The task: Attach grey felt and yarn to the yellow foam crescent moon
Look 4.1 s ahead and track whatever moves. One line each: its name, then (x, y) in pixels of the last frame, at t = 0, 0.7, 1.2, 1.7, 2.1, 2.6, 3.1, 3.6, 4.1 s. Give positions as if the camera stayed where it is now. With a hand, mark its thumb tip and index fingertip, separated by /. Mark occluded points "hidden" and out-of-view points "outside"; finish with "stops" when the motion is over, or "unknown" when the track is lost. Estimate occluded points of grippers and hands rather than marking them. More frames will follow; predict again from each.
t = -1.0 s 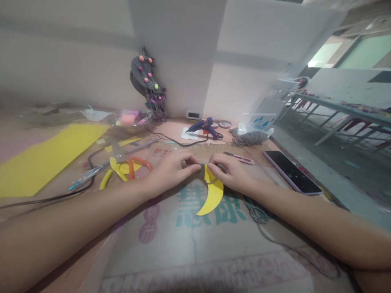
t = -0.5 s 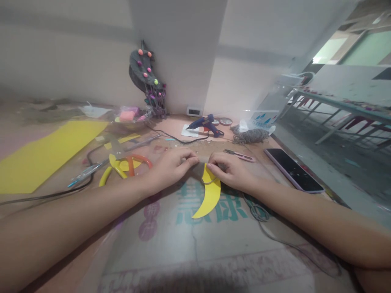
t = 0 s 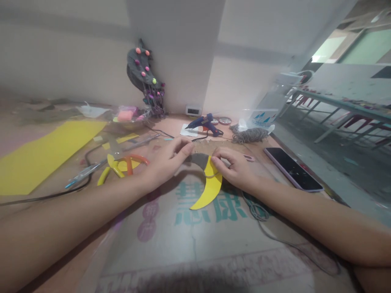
pink thread snips: (247, 158) (247, 158) (247, 158) (247, 158) (247, 158) (231, 152) (221, 160) (225, 167) (219, 159)
left hand: (192, 146)/(192, 151) (191, 146)/(190, 156) (199, 158)/(195, 163) (198, 158)/(196, 162) (199, 158)/(196, 163) (197, 157)/(196, 157) (200, 163)/(195, 166) (206, 166)/(204, 168) (204, 167)/(205, 165)
right hand: (212, 158)/(216, 167) (213, 156)/(216, 165) (212, 156)/(216, 164) (212, 156)/(215, 164) (227, 144)/(227, 149) (235, 154)/(235, 156) (213, 165)/(213, 162) (213, 172)/(212, 170) (217, 164)/(211, 159)

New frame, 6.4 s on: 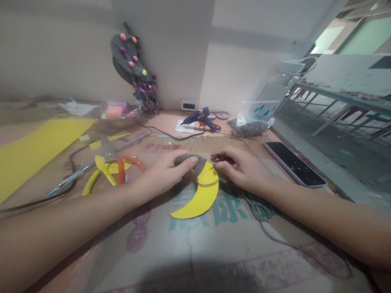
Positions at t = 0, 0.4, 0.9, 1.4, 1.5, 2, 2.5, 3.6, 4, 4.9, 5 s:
yellow foam crescent moon partly wrapped in grey: (208, 184) (209, 183) (216, 183) (216, 183) (217, 185) (230, 173) (226, 166) (209, 177) (213, 177) (210, 177) (209, 177)
pink thread snips: (220, 159) (225, 160) (225, 155) (226, 153) (224, 153) (220, 163) (218, 156) (234, 145) (229, 157) (227, 161) (228, 162)
left hand: (198, 159)/(194, 171) (201, 162)/(195, 173) (200, 168)/(197, 176) (199, 166)/(205, 152) (201, 166)/(206, 157) (199, 166)/(201, 166) (196, 163)/(197, 164) (190, 158)/(194, 152) (197, 156)/(197, 152) (195, 151)/(190, 165) (199, 156)/(195, 164)
right hand: (212, 164)/(211, 161) (210, 163)/(212, 169) (211, 160)/(217, 165) (210, 158)/(215, 163) (209, 159)/(214, 164) (207, 173)/(209, 174) (211, 167)/(213, 169) (222, 147)/(214, 139) (212, 157)/(215, 164) (212, 162)/(213, 165) (211, 162)/(215, 169)

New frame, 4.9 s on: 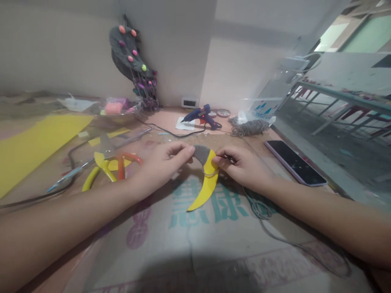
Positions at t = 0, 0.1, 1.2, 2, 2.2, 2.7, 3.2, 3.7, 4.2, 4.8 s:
pink thread snips: (228, 159) (229, 160) (212, 161) (208, 166) (207, 166) (208, 166) (207, 167) (207, 168) (222, 143) (216, 148)
left hand: (195, 148)/(190, 162) (200, 153)/(196, 162) (197, 151)/(193, 162) (200, 157)/(196, 167) (201, 157)/(195, 167) (200, 157)/(194, 167) (200, 156)/(194, 166) (201, 157)/(196, 167) (199, 157)/(199, 164) (199, 157)/(203, 157)
right hand: (213, 159)/(214, 163) (212, 159)/(215, 166) (215, 164)/(212, 158) (212, 168)/(210, 165) (213, 167)/(210, 164) (214, 166)/(210, 163) (213, 167)/(209, 164) (214, 168)/(210, 165) (222, 148)/(220, 141) (220, 145)/(215, 137)

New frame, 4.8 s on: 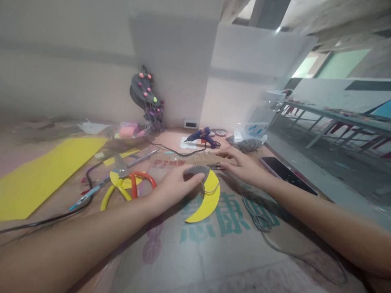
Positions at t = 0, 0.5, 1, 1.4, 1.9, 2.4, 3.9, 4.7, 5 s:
yellow foam crescent moon partly wrapped in grey: (211, 191) (212, 195) (212, 192) (207, 182) stops
blue hot glue gun: (202, 136) (208, 135) (214, 134) (242, 152) (236, 176) stops
left hand: (204, 175)/(207, 175) (203, 177)/(207, 179) (202, 176)/(206, 178) (197, 167)/(200, 168) (194, 163)/(194, 166) (196, 165)/(194, 170) (196, 165)/(197, 170) stops

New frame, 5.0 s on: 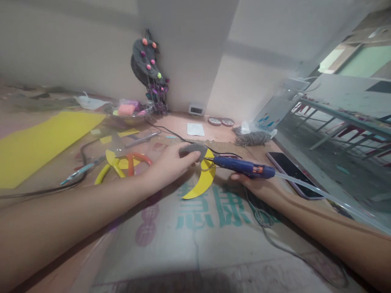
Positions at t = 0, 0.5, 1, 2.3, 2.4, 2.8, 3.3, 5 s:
blue hot glue gun: (242, 167) (243, 165) (245, 163) (249, 160) (247, 162) (245, 163) (245, 161) (214, 125)
left hand: (199, 153)/(198, 160) (200, 153)/(201, 157) (199, 154)/(201, 156) (200, 153)/(199, 154) (200, 153)/(199, 154) (200, 153)/(200, 152) (201, 154)/(200, 153) (202, 159)/(202, 163)

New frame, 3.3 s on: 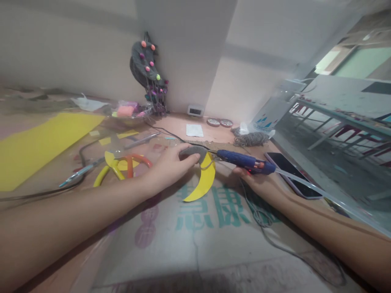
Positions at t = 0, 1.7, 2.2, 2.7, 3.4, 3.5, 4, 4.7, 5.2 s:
yellow foam crescent moon partly wrapped in grey: (207, 173) (209, 178) (209, 178) (209, 178) (209, 175) (209, 175) (209, 180) (215, 177) (205, 176)
blue hot glue gun: (244, 161) (213, 126) stops
left hand: (200, 155)/(199, 154) (201, 160)/(201, 164) (201, 161)/(201, 162) (201, 160)/(200, 161) (199, 158)/(196, 163) (199, 159)/(196, 165) (199, 163)/(196, 169) (205, 159)/(198, 169) (203, 153)/(196, 165)
right hand: (233, 167)/(236, 168) (269, 207)/(264, 222) unknown

